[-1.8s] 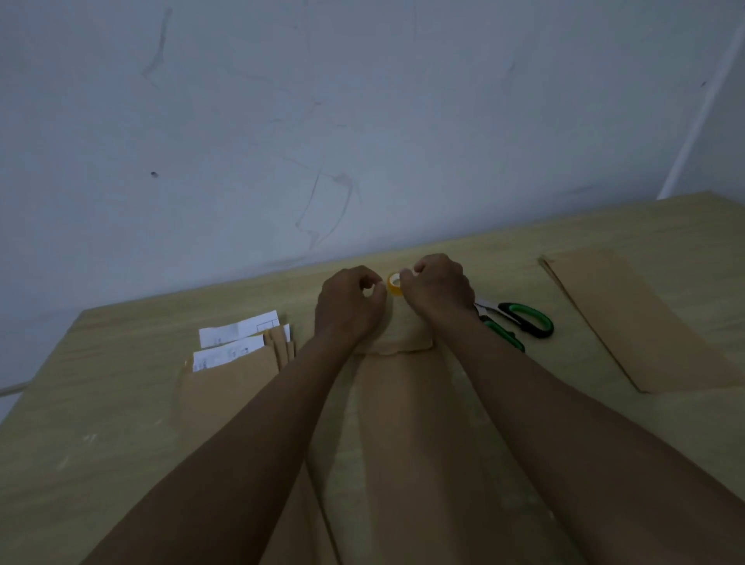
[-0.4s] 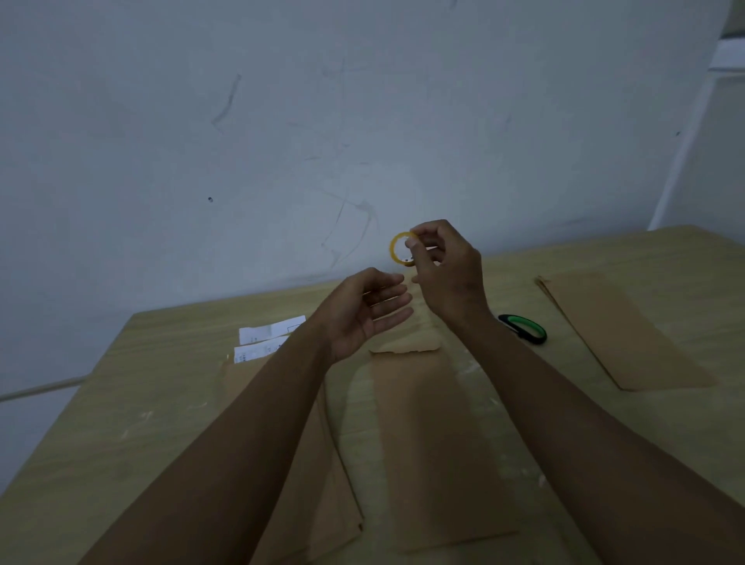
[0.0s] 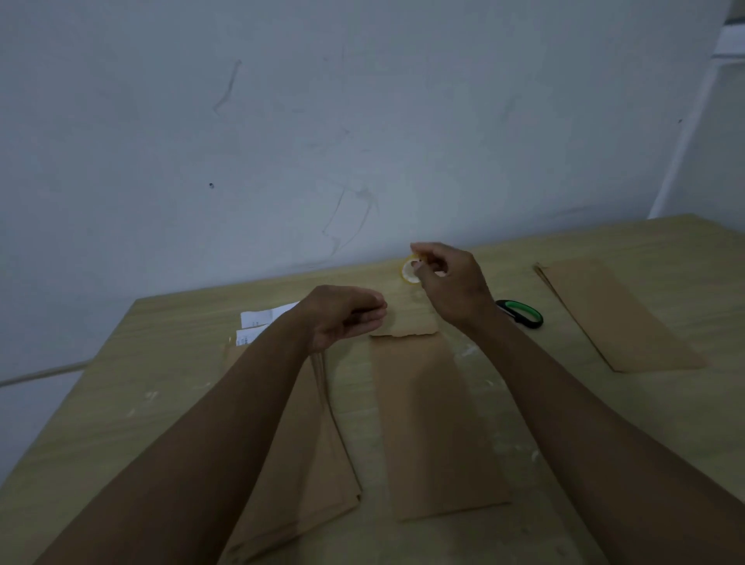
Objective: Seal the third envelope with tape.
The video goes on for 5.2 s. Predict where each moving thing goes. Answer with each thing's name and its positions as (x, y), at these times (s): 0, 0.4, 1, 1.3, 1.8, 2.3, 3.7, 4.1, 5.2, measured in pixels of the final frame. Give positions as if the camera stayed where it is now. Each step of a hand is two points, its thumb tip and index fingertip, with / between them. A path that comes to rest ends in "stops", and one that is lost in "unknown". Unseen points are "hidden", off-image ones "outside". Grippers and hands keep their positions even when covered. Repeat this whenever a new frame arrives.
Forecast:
small yellow tape roll: (413, 270) (410, 304) (410, 315) (411, 318) (408, 322) (406, 327) (431, 324) (438, 324) (445, 325)
left hand: (383, 302)/(385, 301) (366, 322)/(370, 323) (374, 337)/(372, 339) (374, 336)/(371, 338) (374, 340)/(371, 341) (371, 338)/(372, 330) (407, 339)/(394, 351) (409, 344)/(401, 332) (430, 344)/(418, 339)
right hand: (415, 261)/(410, 244) (417, 298)/(407, 290) (416, 315)/(402, 301) (418, 316)/(401, 304) (416, 319)/(399, 309) (413, 321)/(396, 308) (438, 325)/(421, 306) (444, 320)/(427, 305) (453, 324)/(441, 307)

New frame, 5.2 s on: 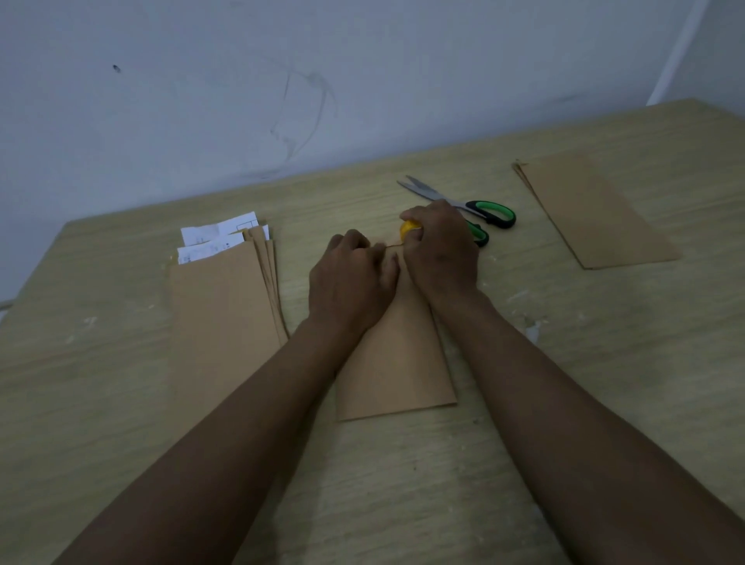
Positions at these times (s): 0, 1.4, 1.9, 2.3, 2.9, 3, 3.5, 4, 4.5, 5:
small yellow tape roll: (410, 231) (410, 228) (409, 229) (403, 224) (405, 220) (406, 221) (407, 226) (410, 221) (408, 215) (403, 209)
brown paper envelope: (389, 328) (375, 333) (374, 334) (372, 327) (371, 327) (370, 327) (371, 326) (371, 326) (373, 322) (374, 321)
left hand: (391, 251)/(380, 248) (388, 260)/(380, 241) (392, 259)/(382, 250) (385, 256)/(377, 234) (388, 257)/(374, 242) (387, 256)/(374, 243) (392, 254)/(377, 247) (392, 256)/(383, 243) (401, 250)/(385, 253) (397, 213)/(392, 207)
right hand: (418, 229)/(405, 211) (418, 227)/(407, 210) (416, 228)/(402, 213) (407, 221)/(395, 205) (414, 219)/(399, 202) (414, 219)/(399, 204) (414, 224)/(398, 207) (416, 219)/(401, 201) (417, 211)/(400, 200) (403, 205)/(391, 182)

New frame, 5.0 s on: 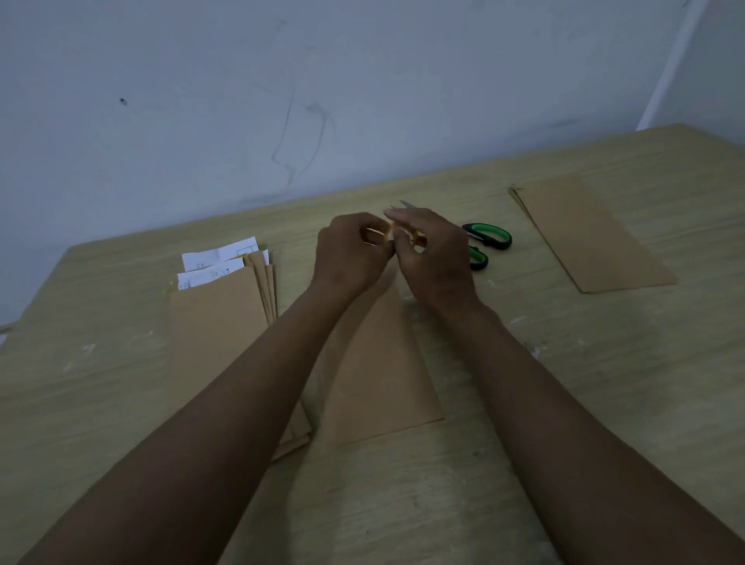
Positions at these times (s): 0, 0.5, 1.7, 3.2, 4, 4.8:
small yellow tape roll: (402, 234) (377, 219) (343, 203) (344, 204) (346, 202) (373, 210)
green and black scissors: (468, 235) (451, 230) (407, 251) (383, 254) (385, 253) (412, 252)
left hand: (395, 238)/(390, 232) (381, 228)/(366, 227) (343, 209)/(332, 211) (347, 207)/(337, 215) (345, 199)/(336, 205) (374, 208)/(361, 213)
right hand: (402, 231)/(389, 208) (456, 243)/(465, 227) (404, 260)/(420, 236) (377, 265)/(387, 254) (379, 264)/(388, 258) (412, 261)/(434, 235)

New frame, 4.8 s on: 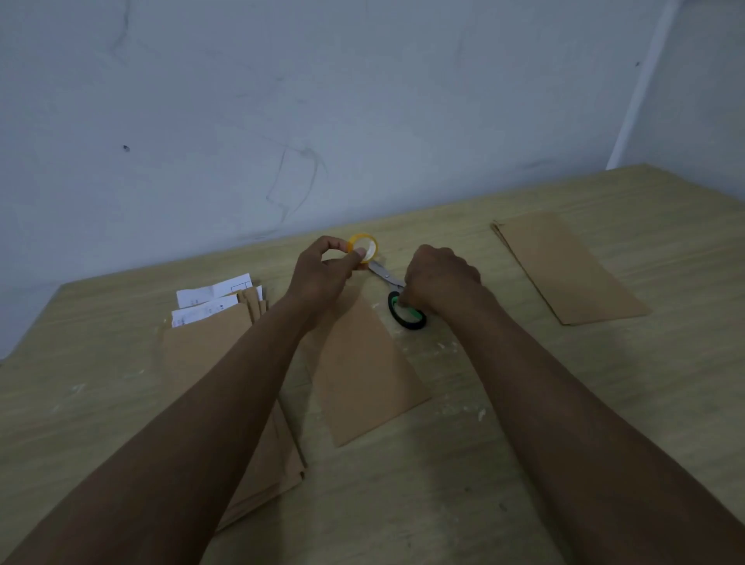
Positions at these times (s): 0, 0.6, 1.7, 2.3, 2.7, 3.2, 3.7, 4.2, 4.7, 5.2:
small yellow tape roll: (362, 248) (334, 253) (321, 255) stops
brown paper envelope: (357, 354) (357, 354) (357, 354) (357, 354) (356, 353) (339, 328) (386, 274) (508, 277) (547, 274) (562, 263)
left hand: (363, 247)/(351, 252) (327, 276)/(326, 264) (307, 268)/(296, 260) (310, 275)/(300, 282) (315, 302)/(297, 293) (303, 250)/(299, 256) (344, 222)/(342, 225) (484, 230)/(448, 220) (539, 248)/(510, 237) (495, 229)/(479, 210)
right hand: (400, 296)/(420, 271) (340, 247)/(331, 236) (324, 246)/(329, 238) (335, 249)/(333, 253) (332, 290)/(344, 269) (345, 235)/(347, 253) (403, 234)/(411, 218) (519, 237)/(535, 221) (568, 246)/(584, 235) (520, 227)/(530, 212)

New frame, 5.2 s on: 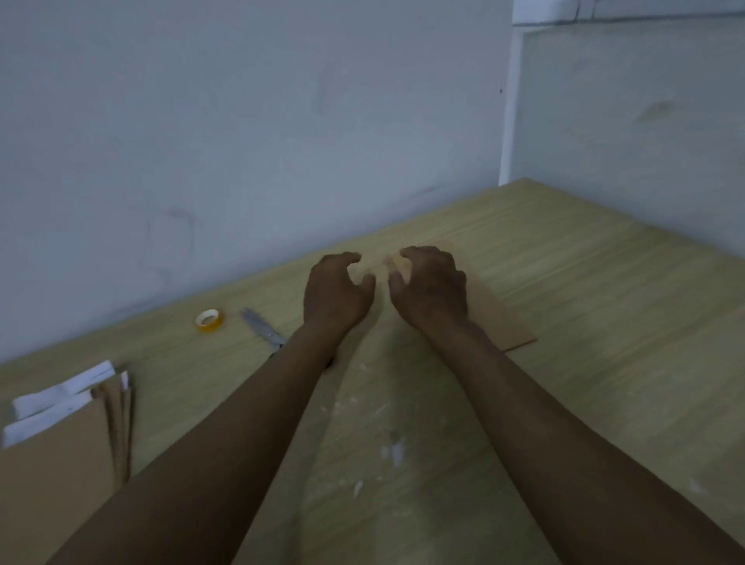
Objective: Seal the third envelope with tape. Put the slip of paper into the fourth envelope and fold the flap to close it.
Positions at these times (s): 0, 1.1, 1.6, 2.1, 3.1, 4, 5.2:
brown paper envelope: (52, 495) (119, 517) (95, 514) (106, 476) (129, 431) (101, 408) (86, 391)
white printed paper slip: (47, 419) (47, 419) (30, 409) (60, 353) (106, 296) (65, 270) (70, 257)
left hand: (371, 272)/(356, 253) (42, 447)/(19, 423) outside (6, 386)/(2, 387) (29, 307)/(58, 303) outside/(31, 277) outside/(24, 254)
right hand: (392, 267)/(404, 248) (42, 458)/(98, 427) (60, 424)/(53, 403) (108, 376)/(75, 328) (101, 306)/(99, 292) (28, 279)/(32, 259) (49, 287)/(83, 276)

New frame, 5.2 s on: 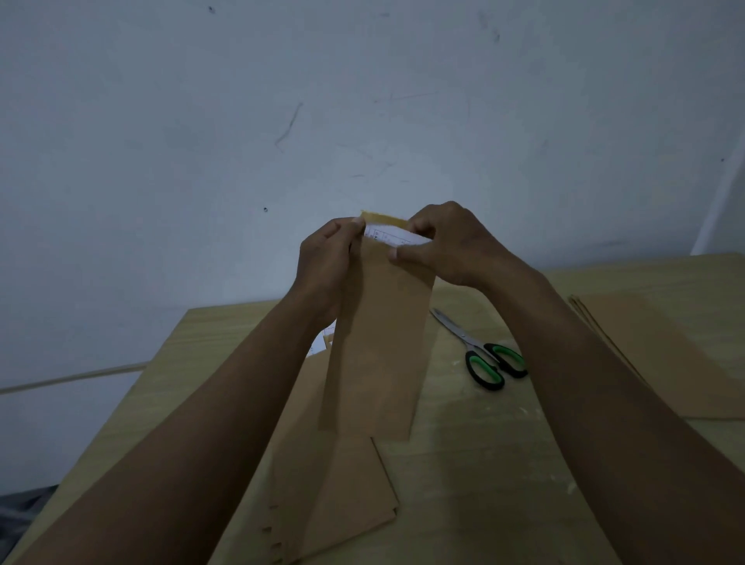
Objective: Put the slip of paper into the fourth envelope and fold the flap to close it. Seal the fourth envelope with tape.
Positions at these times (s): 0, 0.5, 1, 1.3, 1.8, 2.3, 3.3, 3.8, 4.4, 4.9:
small yellow tape roll: (409, 311) (409, 311) (409, 311) (409, 311) (409, 311) (409, 311) (409, 311) (409, 311) (405, 310) (406, 291)
brown paper envelope: (378, 331) (365, 301) (371, 297) (370, 300) (379, 306) (398, 335) (450, 436) (451, 447) (440, 453) (440, 453)
white printed paper slip: (391, 237) (379, 222) (379, 219) hidden hidden hidden hidden hidden hidden hidden
left hand: (357, 222)/(372, 228) (349, 198)/(364, 206) (338, 200)/(355, 207) (335, 203)/(352, 210) (334, 209)/(349, 215) (361, 249)/(368, 237) (394, 346)/(396, 339) (402, 359)/(411, 353) (391, 308)/(389, 304) (384, 301)/(390, 295)
right hand: (389, 252)/(402, 250) (381, 228)/(385, 237) (373, 228)/(377, 224) (374, 228)/(375, 237) (387, 231)/(380, 197) (412, 245)/(410, 242) (448, 335)/(443, 333) (448, 344)/(450, 345) (407, 303)/(417, 303) (412, 288)/(412, 284)

